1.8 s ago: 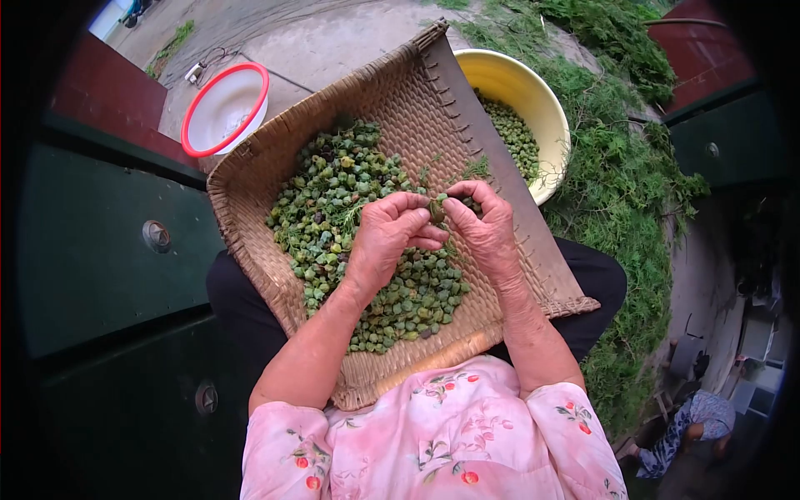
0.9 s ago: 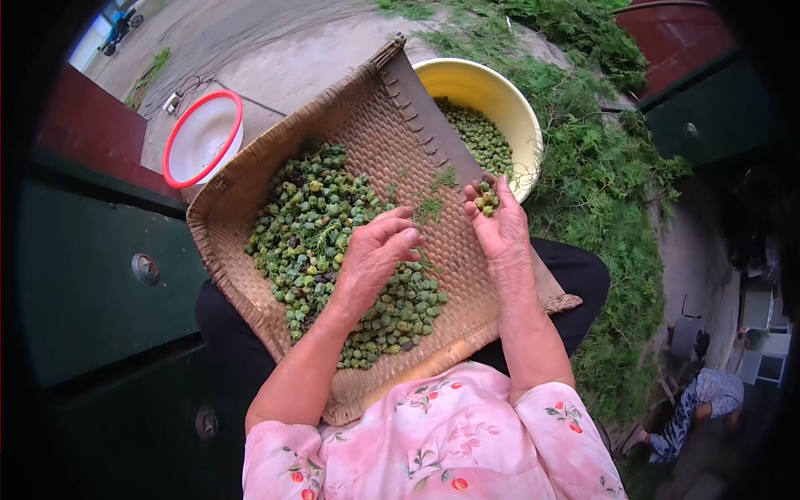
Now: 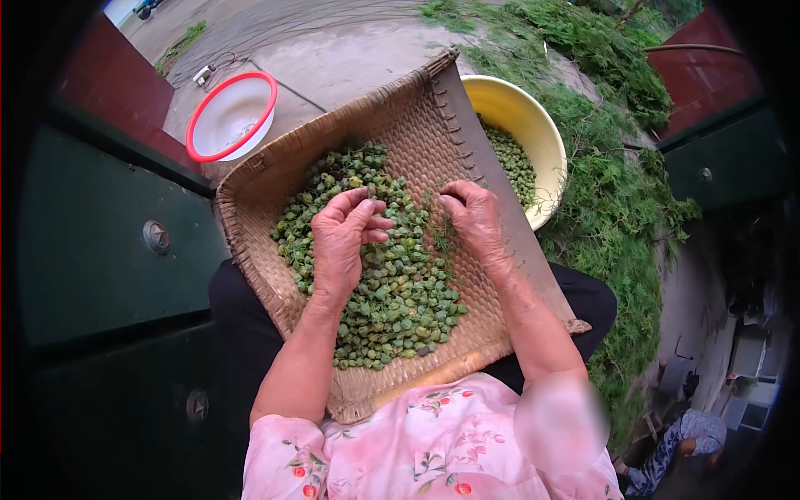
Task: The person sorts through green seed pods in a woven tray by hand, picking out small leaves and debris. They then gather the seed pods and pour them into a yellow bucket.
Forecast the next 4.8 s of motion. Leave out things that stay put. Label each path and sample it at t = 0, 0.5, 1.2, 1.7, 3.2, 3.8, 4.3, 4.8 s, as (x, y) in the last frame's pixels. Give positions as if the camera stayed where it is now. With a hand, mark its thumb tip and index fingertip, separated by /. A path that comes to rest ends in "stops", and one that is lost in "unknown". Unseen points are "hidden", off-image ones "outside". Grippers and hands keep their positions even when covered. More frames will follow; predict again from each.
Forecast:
handful of green seed pods: hidden hidden (450, 207) (444, 217) (437, 203) (431, 195) (433, 178) (409, 188)
left hand: (369, 200)/(373, 191) (397, 214)/(401, 211) (391, 211)/(396, 206) (387, 210)/(393, 206) (380, 204)/(386, 199) (355, 191)/(361, 187) stops
right hand: (445, 199)/(446, 189) (449, 204)/(447, 196) (453, 202)/(449, 191) (433, 218)/(432, 208) (419, 204)/(421, 193) (421, 185)/(421, 179) (432, 164)/(430, 162) (401, 189)/(399, 172)

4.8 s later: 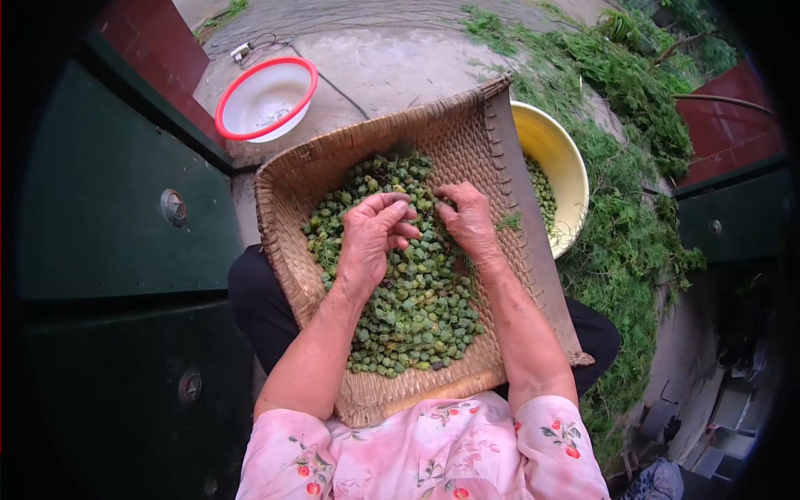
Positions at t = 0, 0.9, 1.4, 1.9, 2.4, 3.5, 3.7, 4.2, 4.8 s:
handful of green seed pods: (449, 205) (513, 203) hidden hidden hidden hidden hidden hidden hidden
handful of green seed pods: hidden hidden hidden hidden hidden (457, 240) (461, 246) (515, 268) hidden
right hand: (441, 204)/(441, 187) (512, 189)/(510, 182) (600, 181)/(586, 177) (465, 217)/(461, 208) (451, 222)/(447, 213) (449, 244)/(454, 229) (451, 250)/(455, 236) (518, 270)/(518, 257) (609, 224)/(601, 215)

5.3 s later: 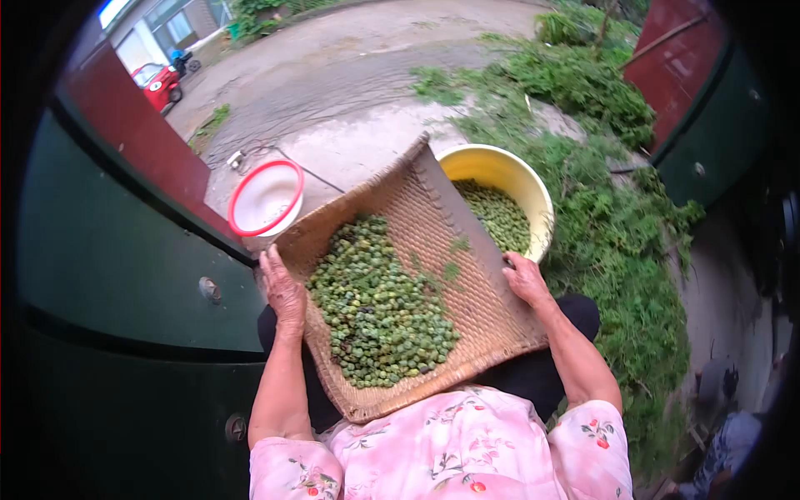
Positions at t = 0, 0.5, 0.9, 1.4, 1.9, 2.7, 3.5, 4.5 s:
handful of green seed pods: hidden hidden hidden hidden hidden (447, 261) (481, 232) hidden
left hand: (285, 278)/(273, 246) (295, 269)/(282, 234) (296, 270)/(270, 235) (287, 263)/(269, 239) stops
right hand: (504, 272)/(505, 257) (511, 300)/(517, 280) (448, 304)/(441, 278) (437, 289)/(434, 279) (450, 252)/(451, 246) (448, 262)/(445, 250) (478, 221)/(476, 221) (428, 277)/(424, 268)

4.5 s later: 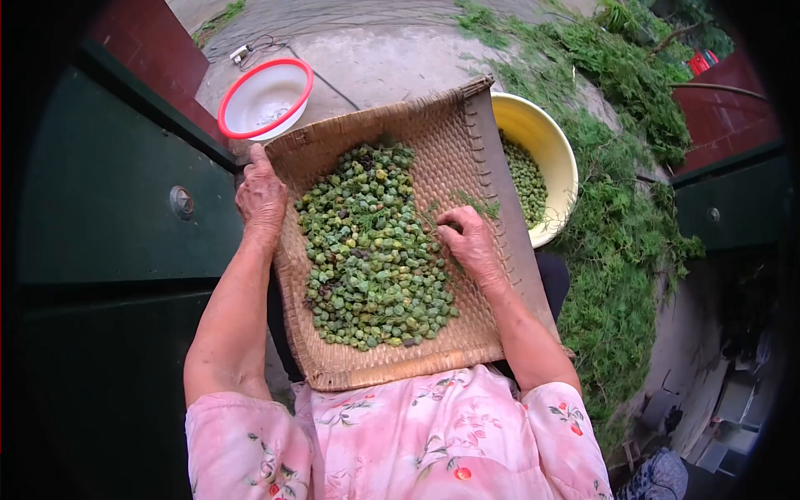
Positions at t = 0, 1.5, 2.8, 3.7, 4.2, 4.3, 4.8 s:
handful of green seed pods: hidden hidden (477, 224) (455, 223) (439, 248) (439, 247) (466, 229)
left hand: (269, 177)/(254, 146) (266, 174)/(255, 146) (267, 174)/(254, 146) (353, 195)/(351, 172) (419, 244)/(417, 243) (416, 242)/(415, 243) (426, 272)/(427, 264)
right hand: (443, 231)/(441, 220) (446, 258)/(443, 249) (464, 222)/(464, 214) (444, 227)/(440, 218) (428, 254)/(423, 247) (428, 252)/(424, 247) (465, 228)/(459, 219)

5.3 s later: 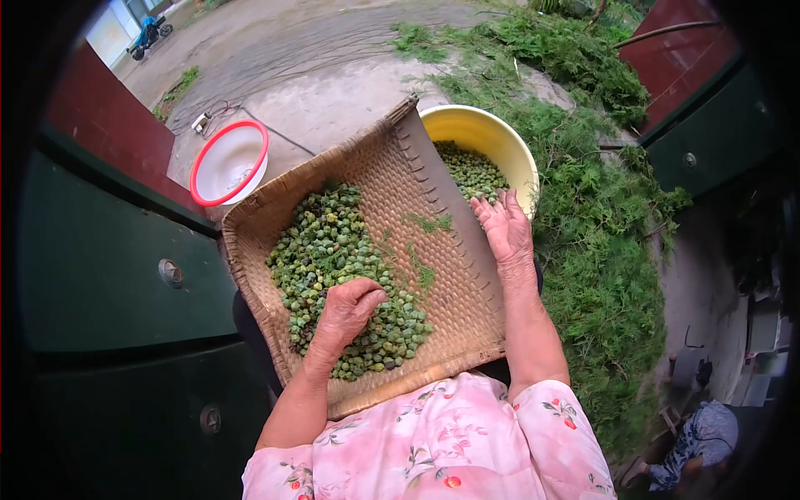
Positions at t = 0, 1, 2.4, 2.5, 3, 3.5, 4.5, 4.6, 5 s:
handful of green seed pods: hidden hidden hidden hidden hidden hidden hidden (400, 246) (427, 229)
left hand: (382, 293)/(380, 292) (320, 262)/(326, 260) (334, 265)/(339, 262) (335, 265)/(340, 262) (338, 266)/(342, 263) (330, 261)/(334, 257) (305, 253)/(310, 249) stops
right hand: (511, 191)/(496, 189) (422, 285)/(415, 281) (432, 331)/(430, 322) (422, 327)/(423, 320) (419, 286)/(412, 272) (393, 246)/(392, 239) (393, 252)/(393, 243) (395, 246)/(395, 237) (426, 218)/(424, 214)

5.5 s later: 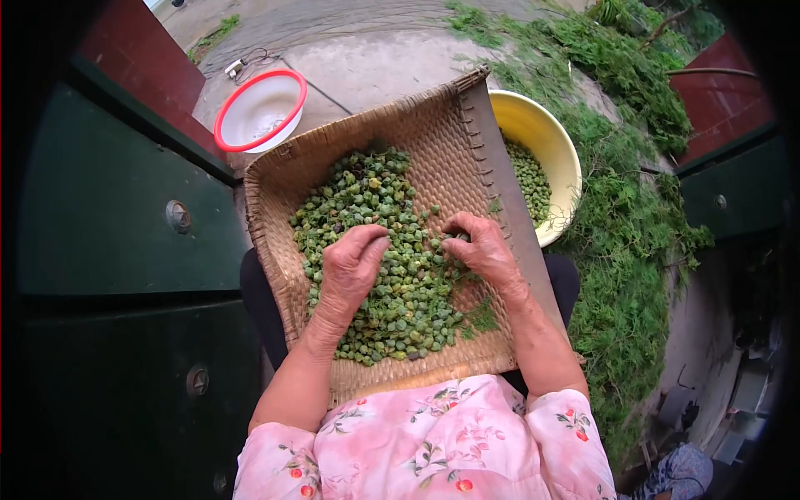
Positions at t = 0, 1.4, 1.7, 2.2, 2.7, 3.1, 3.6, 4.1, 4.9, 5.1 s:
handful of green seed pods: (459, 236) (463, 209) hidden hidden hidden (447, 220) hidden hidden (433, 228) (461, 215)
left hand: (385, 240)/(384, 231) (418, 263)/(404, 282) (426, 272)/(405, 277) (418, 261)/(406, 267) (391, 232)/(394, 251) (389, 232)/(392, 250) (388, 232)/(391, 250) (387, 232)/(392, 245) (385, 235)/(389, 228) (386, 236)/(389, 229)
right hand: (446, 245)/(447, 230) (463, 199)/(460, 192) (435, 215)/(436, 200) (432, 218)/(423, 204) (431, 215)/(432, 205) (446, 217)/(444, 209) (430, 221)/(432, 211) (423, 228)/(415, 222) (433, 220)/(431, 213) (446, 214)/(446, 204)

